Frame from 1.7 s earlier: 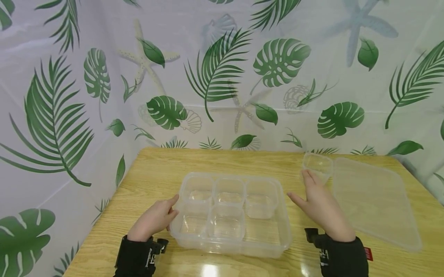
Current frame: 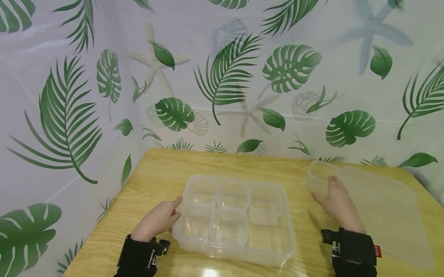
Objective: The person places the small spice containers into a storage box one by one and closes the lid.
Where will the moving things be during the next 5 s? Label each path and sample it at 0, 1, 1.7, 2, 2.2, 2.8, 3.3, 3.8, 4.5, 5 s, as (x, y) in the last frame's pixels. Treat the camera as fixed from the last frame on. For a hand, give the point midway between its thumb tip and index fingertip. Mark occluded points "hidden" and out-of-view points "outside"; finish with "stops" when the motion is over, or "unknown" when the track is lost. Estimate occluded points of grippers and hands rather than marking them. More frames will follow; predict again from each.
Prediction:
small clear plastic spice container: (323, 177) (323, 177) (320, 179) (319, 179) (317, 180) (308, 182) (303, 183) (304, 183) (295, 179) (279, 204)
right hand: (320, 181) (334, 172) (327, 174) (325, 174) (323, 174) (314, 177) (307, 175) (310, 174) (303, 177) (289, 200)

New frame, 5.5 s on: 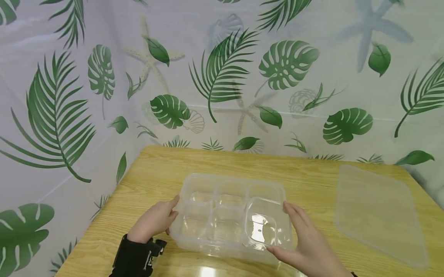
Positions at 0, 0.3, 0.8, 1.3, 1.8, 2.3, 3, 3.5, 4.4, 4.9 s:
small clear plastic spice container: (268, 225) (265, 225) (258, 226) (256, 224) (260, 222) (264, 217) (266, 213) (267, 210) (266, 221) (265, 226)
right hand: (277, 216) (273, 217) (267, 218) (265, 218) (267, 215) (273, 209) (276, 207) (279, 206) (276, 211) (273, 216)

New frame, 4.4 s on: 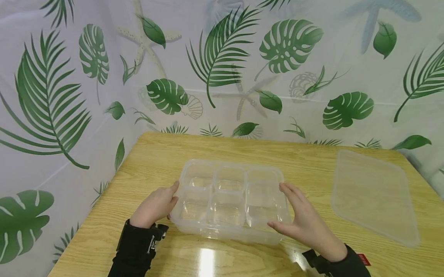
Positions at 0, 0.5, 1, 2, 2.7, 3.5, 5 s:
small clear plastic spice container: (266, 206) (264, 211) (264, 213) stops
right hand: (275, 197) (273, 201) (273, 203) (272, 205) (271, 206) (270, 207) (296, 188)

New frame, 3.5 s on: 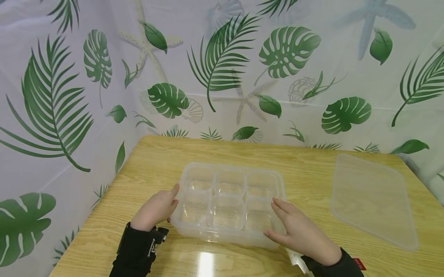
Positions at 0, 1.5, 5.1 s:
translucent rectangular plastic lid: (372, 199) (372, 199) (371, 186)
right hand: (270, 210) (295, 191) (412, 206)

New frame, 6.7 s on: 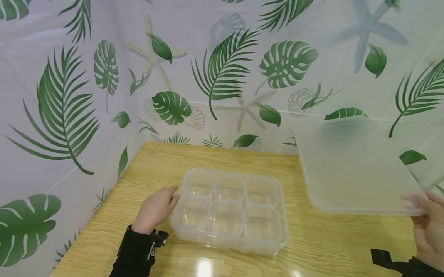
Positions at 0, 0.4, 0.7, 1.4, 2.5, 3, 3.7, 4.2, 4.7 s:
translucent rectangular plastic lid: hidden (296, 174) (266, 190) (247, 207) (248, 215) (245, 211) (219, 164) (230, 181) (232, 192)
left hand: (190, 187) (191, 173) (188, 171) (198, 176) (190, 174) (187, 172) (166, 164) (178, 170) (187, 182)

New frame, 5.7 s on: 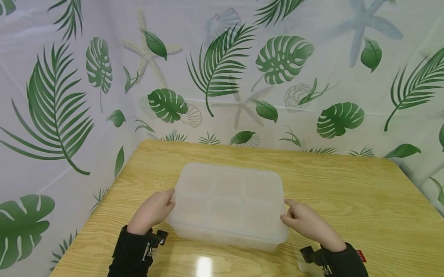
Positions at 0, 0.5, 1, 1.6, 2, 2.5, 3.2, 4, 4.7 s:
left hand: (187, 195) (187, 193) (187, 194) (186, 194) (190, 185) (199, 173) (199, 172) (190, 213) (190, 214)
right hand: (282, 202) (282, 201) (281, 202) (280, 202) (283, 187) (278, 179) (279, 179) (282, 229) (285, 227)

